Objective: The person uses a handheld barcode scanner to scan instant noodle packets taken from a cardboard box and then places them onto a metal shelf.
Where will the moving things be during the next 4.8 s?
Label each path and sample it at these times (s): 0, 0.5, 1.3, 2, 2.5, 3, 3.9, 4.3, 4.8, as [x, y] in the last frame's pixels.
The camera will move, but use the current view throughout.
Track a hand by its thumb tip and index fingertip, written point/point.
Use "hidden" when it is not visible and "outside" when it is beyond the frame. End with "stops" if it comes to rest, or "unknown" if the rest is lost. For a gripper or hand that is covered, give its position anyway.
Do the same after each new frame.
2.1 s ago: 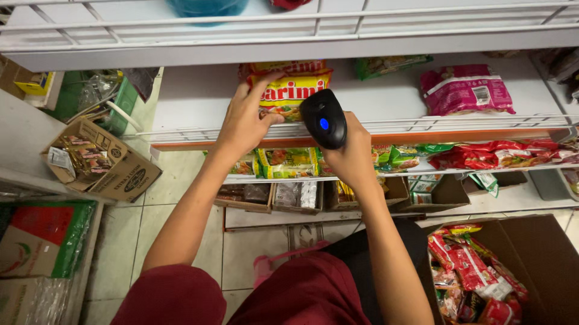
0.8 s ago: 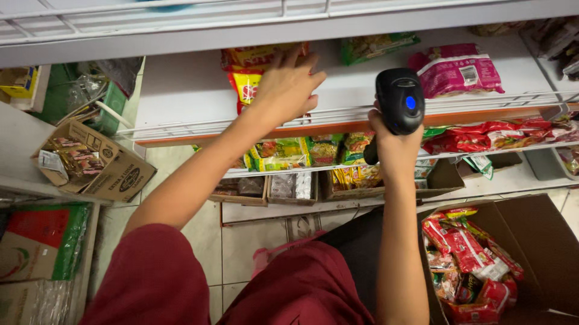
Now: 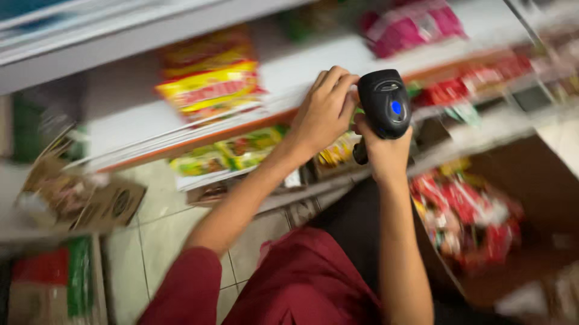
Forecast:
black handheld barcode scanner: [384, 107] [498, 232] [460, 227] [505, 225] [517, 225] [477, 250] [475, 195] [421, 179] [445, 174]
yellow and red Sarimi noodle packet: hidden [438, 186] [401, 195] [472, 216] [457, 218] [445, 199] [408, 205] [370, 166] [393, 172]
left hand: [349, 98]/[357, 81] [460, 217]/[465, 214] [419, 218]/[426, 210] [457, 231]/[480, 225] [456, 220]/[447, 183] [446, 199]/[436, 172] [395, 173]/[402, 151] [359, 168]/[349, 141] [349, 78]/[343, 63]
right hand: [355, 119]/[361, 107] [484, 238]/[497, 237] [455, 239]/[462, 231] [489, 219]/[477, 215] [487, 224]/[497, 223] [457, 252]/[464, 253] [441, 215]/[451, 188] [418, 193]/[401, 177] [421, 189]/[409, 165]

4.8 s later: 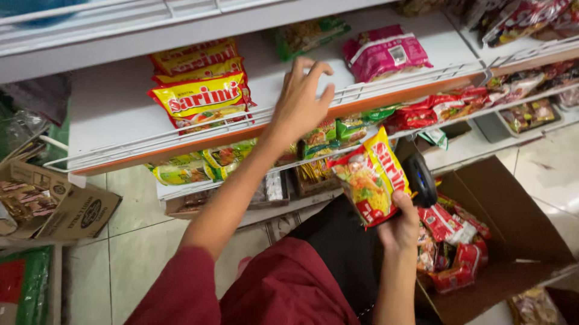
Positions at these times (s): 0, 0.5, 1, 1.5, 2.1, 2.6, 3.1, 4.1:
black handheld barcode scanner: [418, 181] [424, 186] [413, 181] [407, 182] [394, 180] [371, 141] [344, 68] [352, 67]
yellow and red Sarimi noodle packet: [372, 179] [376, 183] [367, 183] [362, 185] [349, 185] [321, 153] [294, 79] [268, 59]
left hand: [331, 88]/[327, 75] [308, 68]/[304, 69] [259, 79]/[260, 72] [251, 87]/[250, 81] [246, 88]/[245, 83] [239, 85]/[243, 68] [238, 84]/[237, 76] [272, 63]/[243, 46]
right hand: [396, 194]/[386, 173] [401, 197]/[391, 176] [393, 194]/[381, 175] [387, 197]/[382, 175] [374, 197]/[370, 177] [346, 161]/[355, 132] [314, 81]/[325, 62] [327, 80]/[337, 73]

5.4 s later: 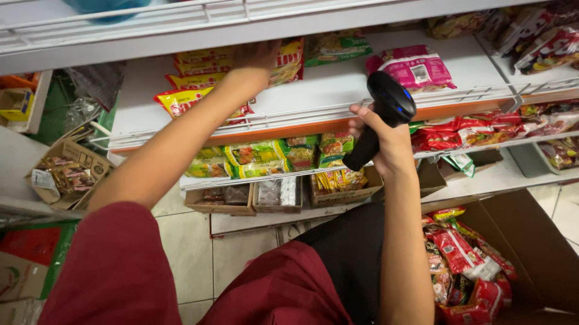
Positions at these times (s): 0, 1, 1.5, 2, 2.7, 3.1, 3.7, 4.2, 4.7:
black handheld barcode scanner: [387, 103] [525, 293] [530, 287] [495, 258] [500, 278] [502, 272] [466, 206] [377, 101] [358, 105]
yellow and red Sarimi noodle packet: [484, 301] [484, 301] [465, 286] [469, 233] [477, 242] [465, 242] [410, 169] [293, 55] [268, 83]
left hand: [268, 74]/[278, 34] [441, 264]/[444, 254] [448, 295]/[442, 282] [445, 246]/[443, 238] [444, 236]/[460, 222] [448, 219]/[454, 204] [388, 181]/[404, 155] [277, 85]/[275, 74] [252, 90]/[255, 78]
right hand: [364, 112]/[368, 108] [500, 289]/[500, 291] [507, 283]/[508, 282] [476, 261]/[476, 259] [501, 277]/[477, 265] [476, 264]/[475, 252] [424, 198]/[447, 190] [345, 106]/[359, 90] [334, 111]/[340, 101]

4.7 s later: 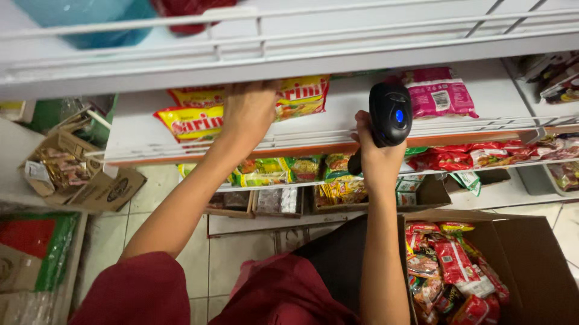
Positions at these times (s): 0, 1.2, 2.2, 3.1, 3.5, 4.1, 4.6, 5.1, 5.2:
black handheld barcode scanner: [389, 116] [499, 232] [459, 240] [503, 231] [490, 252] [507, 254] [480, 271] [486, 274] [489, 267]
yellow and red Sarimi noodle packet: hidden hidden [423, 207] [479, 224] [493, 271] [470, 233] [459, 216] [462, 265] [454, 259]
left hand: [270, 95]/[274, 81] [450, 218]/[461, 211] [401, 213]/[400, 214] [453, 225]/[455, 219] [464, 271]/[476, 264] [463, 238]/[465, 229] [455, 233]/[453, 212] [464, 267]/[469, 264] [462, 258]/[480, 249]
right hand: [361, 121]/[368, 110] [476, 234]/[479, 234] [451, 255]/[460, 247] [486, 239]/[492, 236] [500, 255]/[477, 254] [484, 252]/[494, 244] [463, 276]/[475, 270] [491, 274]/[465, 261] [485, 269]/[464, 255]

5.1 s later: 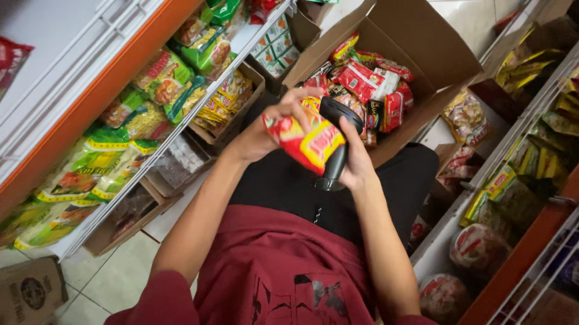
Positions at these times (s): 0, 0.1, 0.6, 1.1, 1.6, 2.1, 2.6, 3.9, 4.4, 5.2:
black handheld barcode scanner: [340, 122] [339, 115] [327, 83] [287, 86] [194, 57] outside [32, 7] [280, 44] [397, 105] [394, 88]
yellow and red Sarimi noodle packet: [306, 135] [298, 134] [278, 131] [252, 130] [108, 90] outside outside outside stops
yellow and red Sarimi noodle packet: [393, 110] [393, 110] [393, 110] [393, 110] [393, 110] [393, 110] [393, 110] [393, 110] [393, 110] [360, 104]
left hand: [300, 141]/[304, 134] [296, 132]/[309, 111] [246, 141]/[244, 114] [225, 141]/[219, 96] [97, 138]/outside outside outside [237, 87]/[237, 71] [334, 115]/[335, 110] [354, 115]/[349, 109]
right hand: [342, 121]/[322, 121] [334, 121]/[318, 117] [318, 97]/[306, 88] [278, 107]/[266, 96] [160, 94]/[165, 81] outside [18, 53]/[19, 35] [264, 68]/[266, 66] [382, 113]/[382, 116] [379, 99]/[381, 97]

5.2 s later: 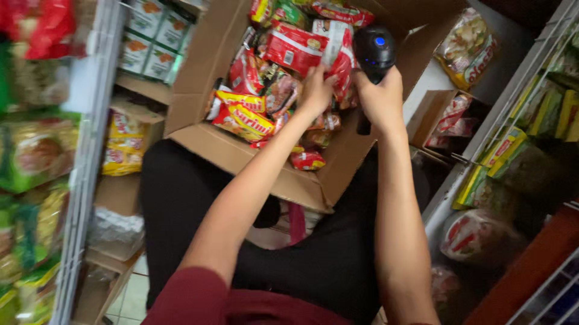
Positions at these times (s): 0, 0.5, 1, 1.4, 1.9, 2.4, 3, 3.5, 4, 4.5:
black handheld barcode scanner: [374, 54] [336, 70] [292, 143] [345, 135] [342, 118] [339, 125] [283, 121] outside outside outside
yellow and red Sarimi noodle packet: [339, 65] [265, 96] [251, 88] [237, 106] [274, 152] [259, 168] [200, 225] hidden hidden hidden
left hand: [333, 79]/[327, 73] [238, 86]/[243, 84] [228, 84]/[233, 77] [238, 101]/[232, 94] [317, 200]/[314, 187] [251, 172]/[236, 135] [207, 197]/[189, 149] outside outside outside
right hand: [355, 73]/[358, 69] [315, 90]/[321, 75] [291, 166]/[295, 125] [319, 149]/[318, 135] [316, 133]/[311, 126] [310, 147]/[313, 124] [253, 163]/[258, 125] outside outside outside

